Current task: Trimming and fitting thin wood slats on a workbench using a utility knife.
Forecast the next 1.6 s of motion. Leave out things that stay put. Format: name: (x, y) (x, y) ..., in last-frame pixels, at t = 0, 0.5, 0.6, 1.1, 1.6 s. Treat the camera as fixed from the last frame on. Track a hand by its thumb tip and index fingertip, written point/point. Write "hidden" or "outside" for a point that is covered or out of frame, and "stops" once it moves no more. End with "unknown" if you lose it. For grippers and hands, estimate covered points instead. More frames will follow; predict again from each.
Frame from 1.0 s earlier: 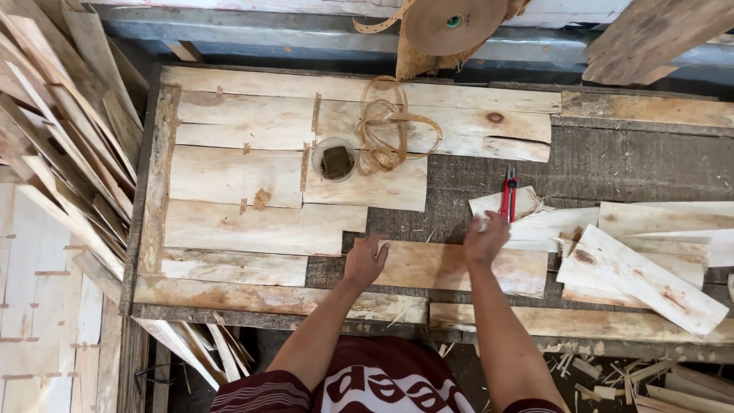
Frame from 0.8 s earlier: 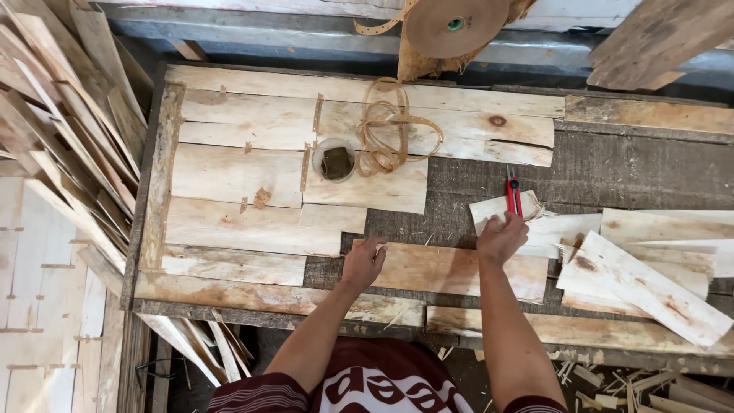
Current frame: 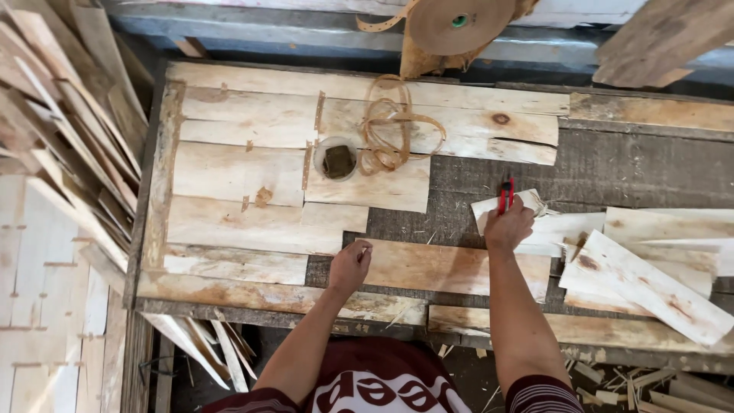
red utility knife: (506, 197) (457, 217) (428, 218) (373, 226) (372, 233)
left hand: (370, 250)/(370, 248) (294, 240)/(294, 231) (281, 238)/(281, 224) (274, 232)/(276, 214) (275, 229)/(274, 229)
right hand: (497, 212)/(518, 198) (448, 226)/(458, 218) (422, 230)/(432, 221) (359, 230)/(365, 235) (355, 233)/(363, 234)

